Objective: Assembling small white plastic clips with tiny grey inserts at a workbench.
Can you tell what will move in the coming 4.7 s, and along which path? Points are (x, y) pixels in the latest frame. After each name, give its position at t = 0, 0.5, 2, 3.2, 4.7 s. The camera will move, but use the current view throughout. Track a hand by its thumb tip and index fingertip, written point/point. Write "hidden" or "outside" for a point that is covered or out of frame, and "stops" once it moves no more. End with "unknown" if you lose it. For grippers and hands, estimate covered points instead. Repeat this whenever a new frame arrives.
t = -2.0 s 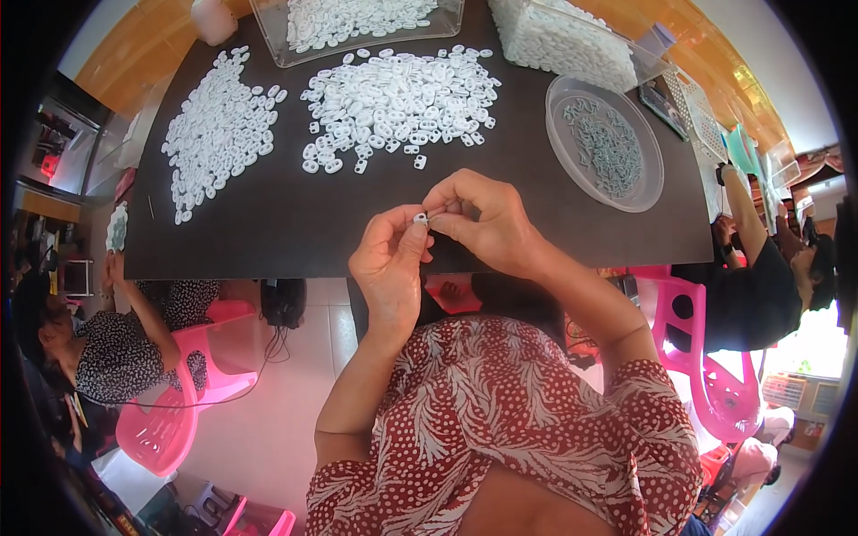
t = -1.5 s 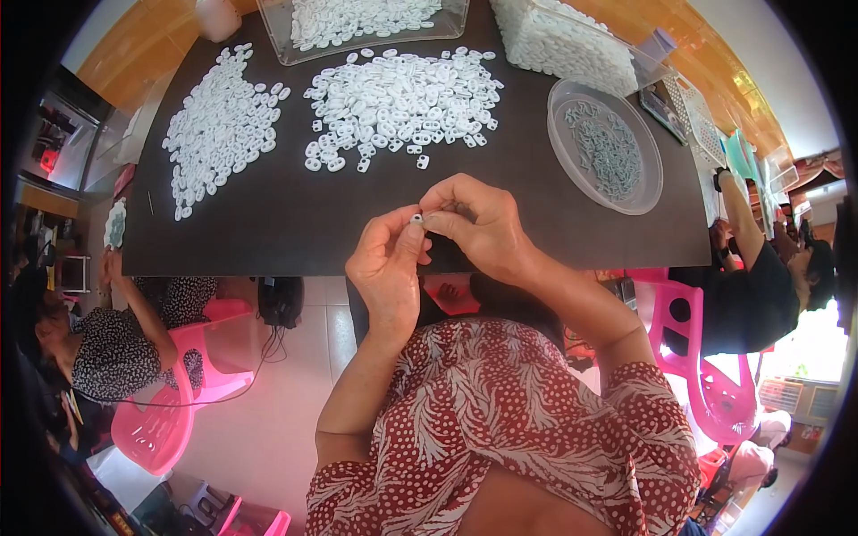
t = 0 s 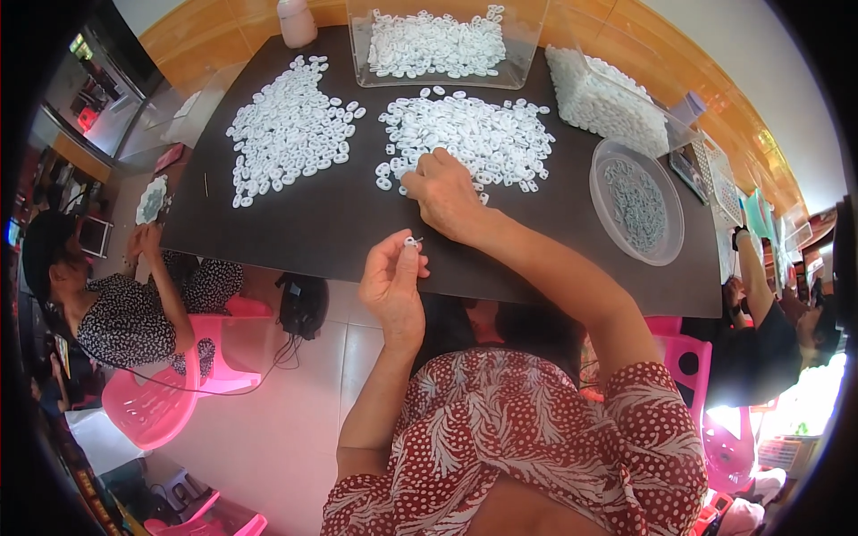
white plastic clip insert: (410, 243) (408, 242) (472, 248) (487, 285) (491, 281)
white oval clip shell: hidden (414, 210) (489, 241) (491, 264) (491, 270)
tiny grey spring: (420, 240) (416, 239) (480, 246) (492, 278) hidden
left hand: (410, 247)/(406, 233) (406, 244)/(403, 231) (470, 249)/(471, 238) (488, 286)/(477, 262) (482, 277)/(484, 256)
right hand: (421, 188)/(413, 187) (434, 207)/(417, 201) (500, 239)/(493, 229) (503, 261)/(497, 254) (495, 291)/(496, 264)

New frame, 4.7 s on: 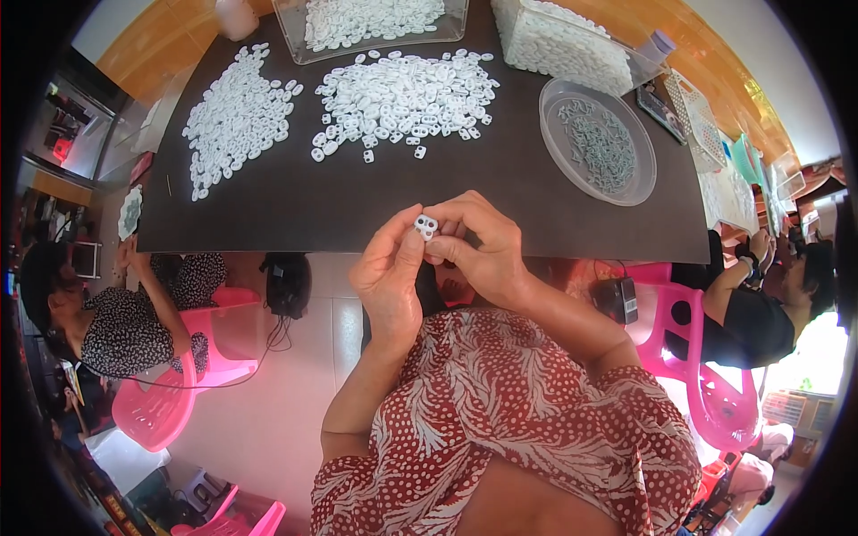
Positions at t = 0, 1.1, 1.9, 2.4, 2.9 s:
white plastic clip insert: (426, 233) (418, 245) (420, 257) (418, 249) hidden
white oval clip shell: (425, 222) (416, 235) (420, 251) (418, 245) hidden
left hand: (413, 230)/(416, 209) (404, 243)/(405, 225) (409, 262)/(410, 241) (402, 251)/(410, 235) (388, 229)/(380, 206)
right hand: (435, 244)/(430, 215) (426, 249)/(420, 221) (419, 261)/(427, 236) (418, 252)/(423, 234) (573, 19)/(575, 10)

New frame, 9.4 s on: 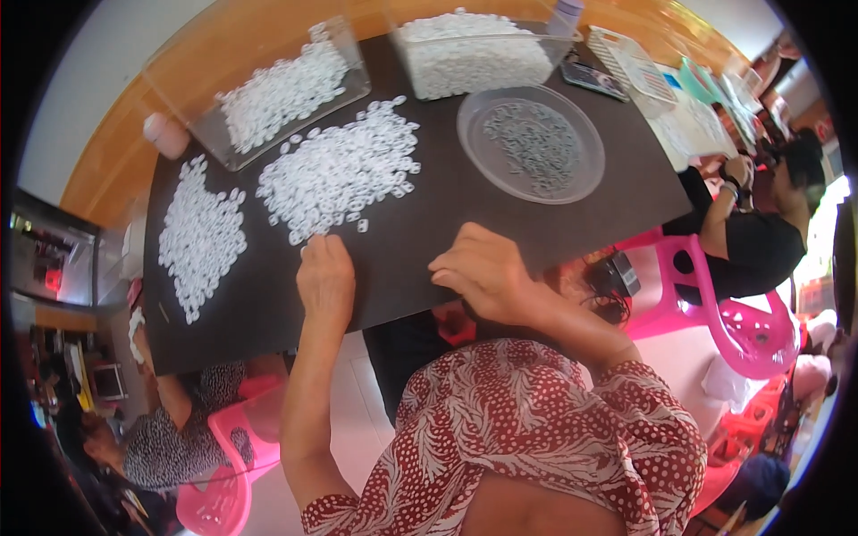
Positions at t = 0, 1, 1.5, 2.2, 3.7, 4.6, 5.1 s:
white plastic clip insert: hidden hidden (395, 280) (395, 279) (383, 294) (372, 291) (349, 300)
tiny grey spring: hidden hidden hidden hidden (389, 289) (366, 292) (354, 293)
left hand: (333, 255)/(335, 253) (391, 269)/(390, 259) (399, 279)/(396, 271) (394, 278)/(397, 273) (385, 298)/(383, 288) (370, 293)/(369, 282) (348, 300)/(347, 290)
right hand: (439, 275)/(445, 267) (524, 170)/(517, 166) (516, 170)/(510, 165) (493, 186)/(493, 183) (394, 290)/(393, 283) (385, 284)/(388, 288) (356, 277)/(354, 270)

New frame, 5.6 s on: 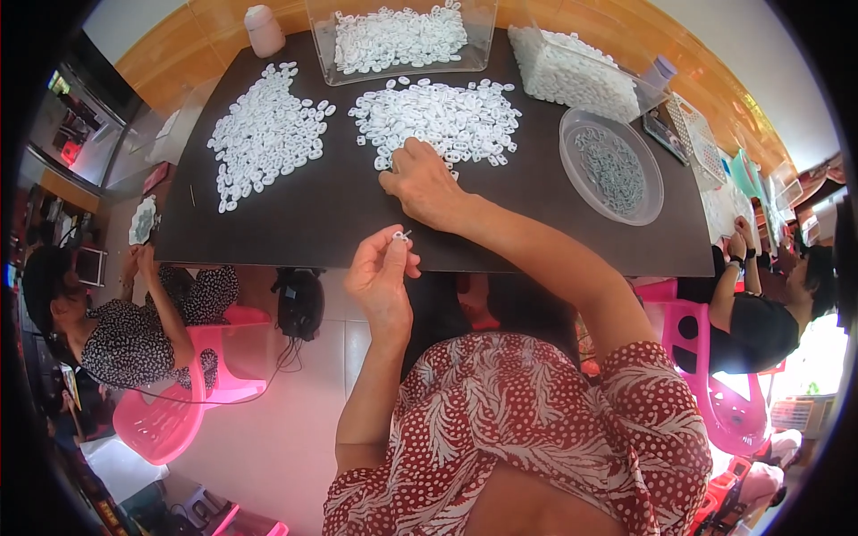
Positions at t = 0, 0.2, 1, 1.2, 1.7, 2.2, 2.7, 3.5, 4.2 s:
white plastic clip insert: (401, 237) (398, 237) (425, 232) (439, 236) (451, 240) (449, 243) (449, 243) (457, 242) (466, 246)
tiny grey spring: (408, 232) (404, 232) (434, 229) (446, 231) (456, 234) (453, 238) (453, 237) hidden hidden
white oval clip shell: hidden hidden (446, 221) (456, 225) (460, 223) (456, 227) (455, 230) (459, 238) (466, 237)
left hand: (398, 237)/(398, 228) (395, 238)/(395, 229) (425, 233)/(425, 221) (437, 236)/(435, 221) (449, 237)/(447, 230) (446, 240)/(446, 234) (449, 241)/(448, 234) (455, 242)/(452, 227) (455, 240)/(458, 225)
right hand: (397, 185)/(392, 180) (409, 191)/(405, 191) (451, 217)/(442, 216) (461, 218)/(453, 219) (468, 220)/(460, 217) (464, 223)/(457, 223) (462, 229)/(457, 227) (469, 244)/(465, 231) (472, 251)/(472, 229)

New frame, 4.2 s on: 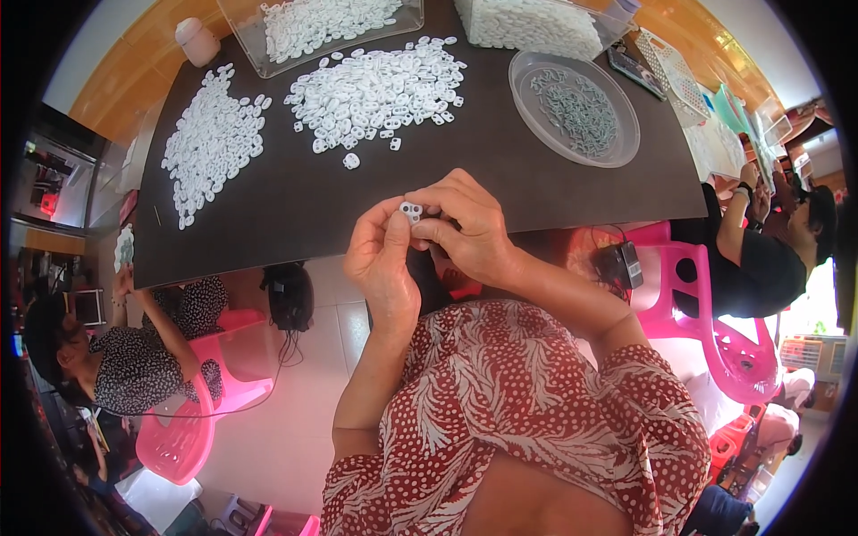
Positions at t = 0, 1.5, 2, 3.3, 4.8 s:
white plastic clip insert: (412, 218) (408, 239) (403, 242) (397, 254) hidden
white oval clip shell: (410, 209) (405, 231) (402, 236) (394, 247) hidden
left hand: (398, 215)/(401, 197) (395, 246)/(391, 222) (391, 247)/(390, 229) (381, 259)/(385, 242) (358, 163)/(343, 165)
right hand: (420, 223)/(414, 199) (409, 244)/(412, 219) (404, 246)/(407, 221) (398, 260)/(398, 233) (522, 31)/(522, 20)

